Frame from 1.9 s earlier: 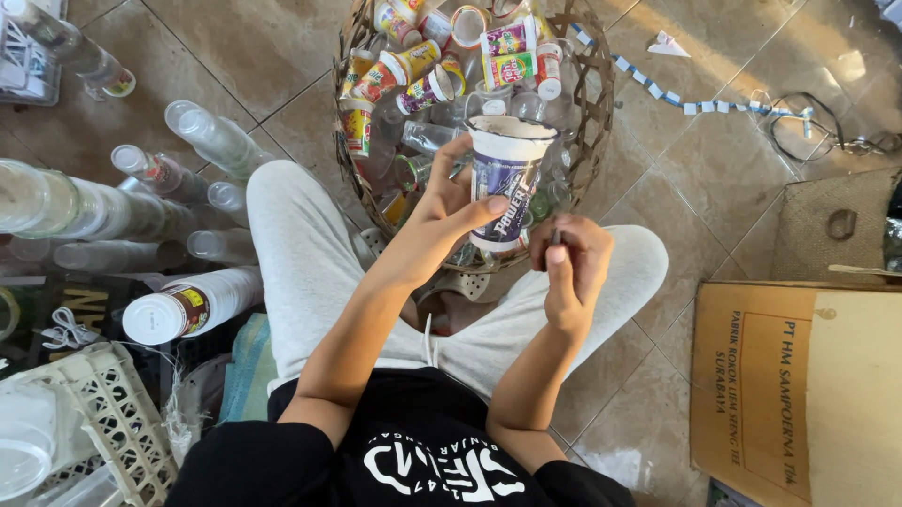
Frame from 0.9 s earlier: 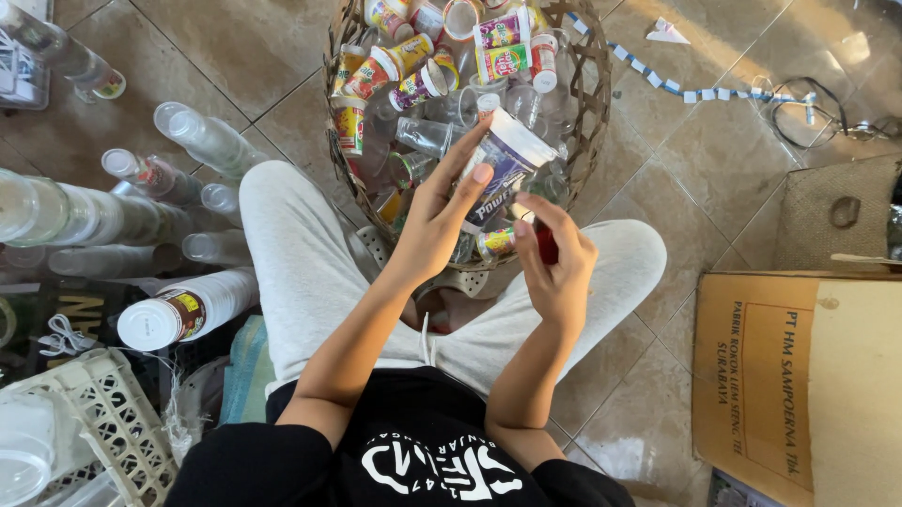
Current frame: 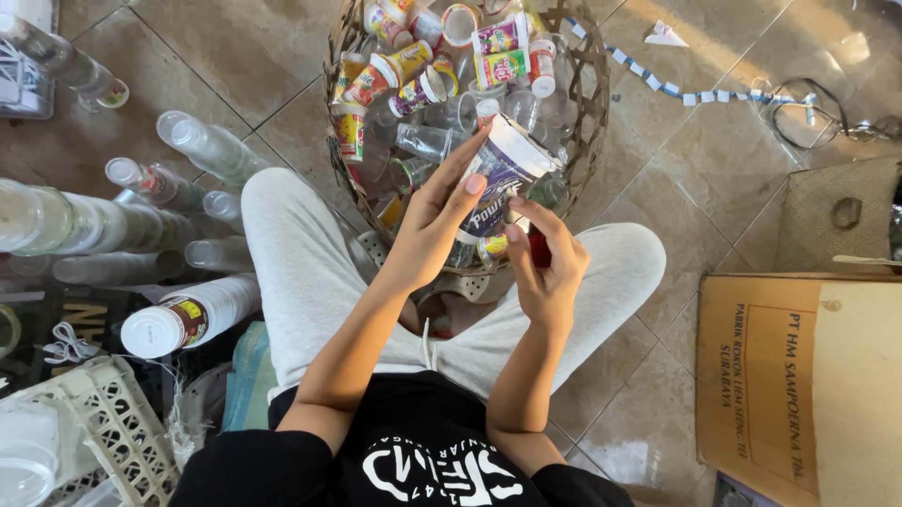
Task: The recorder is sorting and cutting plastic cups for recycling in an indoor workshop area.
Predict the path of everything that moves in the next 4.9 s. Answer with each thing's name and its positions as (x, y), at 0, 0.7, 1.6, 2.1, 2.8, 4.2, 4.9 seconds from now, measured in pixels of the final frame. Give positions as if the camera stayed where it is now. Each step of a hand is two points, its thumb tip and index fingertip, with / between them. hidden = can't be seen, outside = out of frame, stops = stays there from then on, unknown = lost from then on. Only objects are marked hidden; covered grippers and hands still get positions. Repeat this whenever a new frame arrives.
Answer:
purple Power F plastic cup: (500, 177) (492, 174) (499, 179) (506, 172) (553, 179) (542, 188) (538, 182)
red-handled utility knife: (537, 245) (524, 257) (550, 239) (544, 241) (552, 256) (563, 247) (561, 239)
left hand: (485, 180)/(494, 126) (453, 163)/(477, 127) (464, 161)/(498, 134) (462, 160)/(501, 145) (477, 199)/(471, 220) (408, 138)/(429, 152) (414, 138)/(452, 116)
right hand: (513, 229)/(514, 205) (492, 259)/(494, 227) (514, 237)/(569, 201) (486, 227)/(557, 193) (538, 227)/(577, 195) (522, 234)/(579, 179) (509, 218)/(568, 165)

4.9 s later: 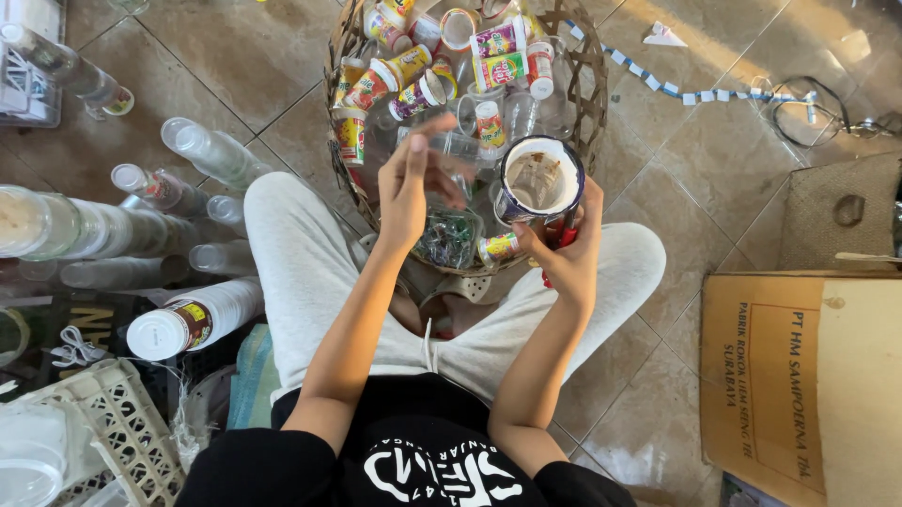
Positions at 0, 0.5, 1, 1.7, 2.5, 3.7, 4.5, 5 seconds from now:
purple Power F plastic cup: (537, 186) (529, 183) (519, 189) (477, 181) (483, 193) (483, 190) (495, 204) (490, 199)
red-handled utility knife: (561, 242) (545, 242) (544, 240) (544, 237) (535, 245) (531, 244) (542, 245) (539, 238)
left hand: (414, 145)/(451, 123) (353, 157)/(469, 95) (436, 174)/(461, 109) (491, 225)/(473, 150) (507, 233)/(482, 167) (519, 226)/(494, 187) (529, 239)/(493, 182) (513, 236)/(472, 171)
right hand: (509, 222)/(567, 169) (495, 230)/(550, 172) (480, 213)/(541, 177) (573, 223)/(576, 183) (523, 247)/(526, 229) (524, 239)/(520, 238) (536, 234)/(530, 240) (534, 229)/(526, 229)

